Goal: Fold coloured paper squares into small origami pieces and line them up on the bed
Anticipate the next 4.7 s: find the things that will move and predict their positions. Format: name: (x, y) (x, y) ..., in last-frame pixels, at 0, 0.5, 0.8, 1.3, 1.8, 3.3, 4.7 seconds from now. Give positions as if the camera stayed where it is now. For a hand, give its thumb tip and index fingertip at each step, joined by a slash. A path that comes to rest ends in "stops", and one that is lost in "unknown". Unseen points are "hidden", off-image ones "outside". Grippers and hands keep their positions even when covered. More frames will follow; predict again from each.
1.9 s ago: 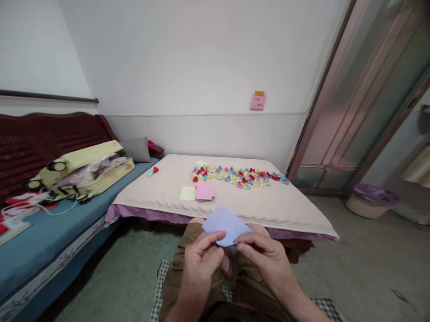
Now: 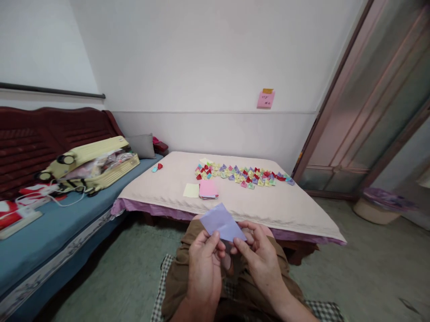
lavender-blue origami paper: (222, 224) (231, 227) (239, 240) (238, 231) (236, 233) (231, 235) (232, 241)
left hand: (222, 230)/(220, 234) (222, 236)/(223, 229) (220, 252)/(235, 242) (230, 249)/(238, 250) (231, 248)/(227, 243) (237, 247)/(233, 237) (222, 234)/(213, 216)
right hand: (234, 237)/(237, 227) (244, 251)/(249, 217) (247, 261)/(238, 249) (244, 245)/(250, 253) (238, 240)/(249, 249) (241, 238)/(243, 227) (243, 240)/(243, 238)

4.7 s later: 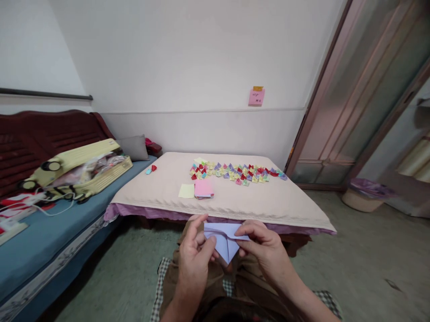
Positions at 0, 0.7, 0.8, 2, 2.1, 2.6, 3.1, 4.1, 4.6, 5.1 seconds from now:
lavender-blue origami paper: (226, 241) (228, 243) (228, 243) (228, 246) (228, 248) (230, 247) (222, 246) (230, 243) (225, 252) (226, 251)
left hand: (215, 234)/(207, 217) (214, 243)/(217, 248) (216, 241)/(215, 247) (224, 250)/(227, 245) (226, 251)/(229, 253) (221, 241)/(220, 248) (209, 227)/(210, 236) (231, 247)/(229, 248) (225, 243)/(221, 247) (219, 240)/(213, 236)
right hand: (236, 239)/(237, 238) (241, 247)/(239, 251) (241, 242)/(241, 252) (239, 240)/(241, 247) (238, 242)/(240, 250) (236, 242)/(242, 252) (242, 245)/(232, 248) (235, 238)/(233, 231) (227, 251)/(228, 243) (231, 251)/(227, 248)

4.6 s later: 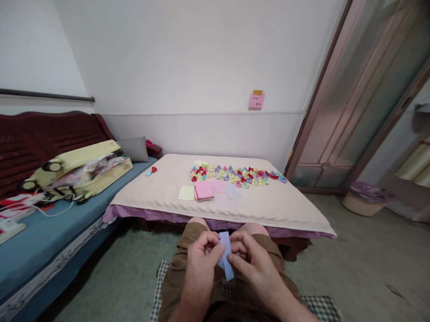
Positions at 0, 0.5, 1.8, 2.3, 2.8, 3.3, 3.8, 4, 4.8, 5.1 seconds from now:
lavender-blue origami paper: (226, 254) (226, 253) (222, 249) (223, 250) (222, 253) (222, 256) (225, 259) (224, 260) (228, 263) (227, 256)
left hand: (225, 245)/(221, 249) (219, 242)/(213, 238) (215, 243)/(218, 241) (217, 243)/(220, 245) (220, 244)/(224, 251) (219, 242)/(222, 246) (218, 240)/(222, 250) (218, 239)/(219, 250) (222, 246)/(215, 230) (223, 249)/(220, 241)
right hand: (228, 253)/(228, 245) (232, 253)/(228, 250) (229, 254)/(218, 249) (230, 254)/(220, 249) (229, 255)/(221, 253) (229, 257)/(222, 254) (229, 253)/(229, 249) (226, 255)/(229, 248) (229, 249)/(232, 244) (232, 251)/(237, 244)

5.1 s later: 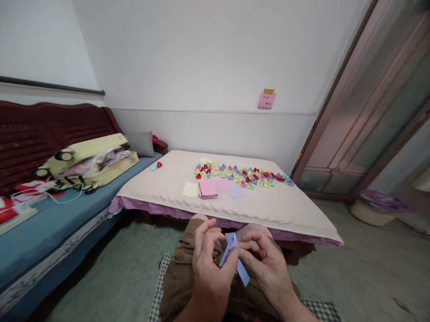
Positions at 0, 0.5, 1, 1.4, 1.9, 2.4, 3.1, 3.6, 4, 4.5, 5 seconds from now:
lavender-blue origami paper: (232, 254) (230, 252) (230, 256) (231, 262) (235, 264) (240, 268) (238, 267) (239, 268) (238, 275) (240, 278) (244, 278)
left hand: (228, 247)/(227, 239) (228, 248)/(230, 247) (227, 241)/(230, 247) (231, 247)/(227, 236) (234, 246)/(231, 255) (231, 237)/(230, 238) (232, 248)/(229, 249) (228, 247)/(234, 248) (233, 251)/(229, 242) (230, 247)/(236, 254) (234, 254)/(231, 263)
right hand: (238, 249)/(243, 243) (238, 250)/(239, 246) (234, 253)/(233, 252) (234, 253)/(235, 249) (237, 250)/(242, 245) (240, 254)/(243, 247) (240, 257)/(242, 250) (238, 256)/(241, 251) (238, 262)/(240, 254) (240, 266)/(242, 256) (241, 263)/(243, 256)

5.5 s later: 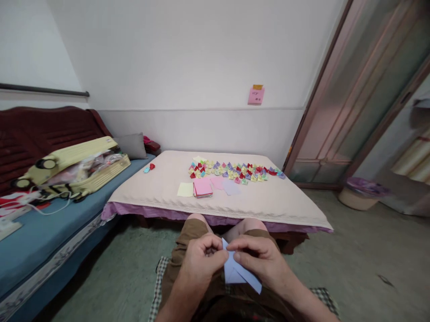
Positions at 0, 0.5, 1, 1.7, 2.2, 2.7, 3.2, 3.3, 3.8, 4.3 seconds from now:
lavender-blue origami paper: (236, 268) (225, 257) (234, 258) (225, 250) (223, 249) (222, 247) (221, 247) (221, 246) (221, 242) (220, 242)
left hand: (226, 253)/(224, 257) (221, 237)/(214, 248) (229, 242)/(229, 253) (218, 238)/(218, 235) (213, 239)/(212, 240) (216, 240)/(219, 243) (217, 239)/(218, 240) (214, 238)/(215, 238) (219, 241)/(219, 241) (218, 239)/(219, 239)
right hand: (233, 255)/(227, 251) (235, 262)/(228, 259) (239, 248)/(235, 251) (226, 250)/(228, 250) (224, 248)/(225, 253) (224, 245)/(223, 249) (224, 244)/(223, 248) (223, 244)/(223, 249) (224, 244)/(221, 247) (223, 244)/(220, 245)

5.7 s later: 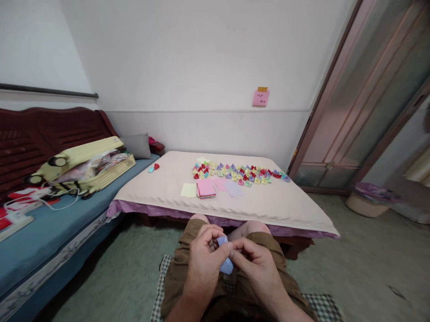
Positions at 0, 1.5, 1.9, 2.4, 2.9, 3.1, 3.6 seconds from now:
left hand: (229, 243)/(226, 241) (227, 245)/(232, 246) (221, 245)/(236, 244) (222, 244)/(236, 244) (220, 238)/(223, 237) (220, 231)/(228, 241) (229, 240)/(231, 248)

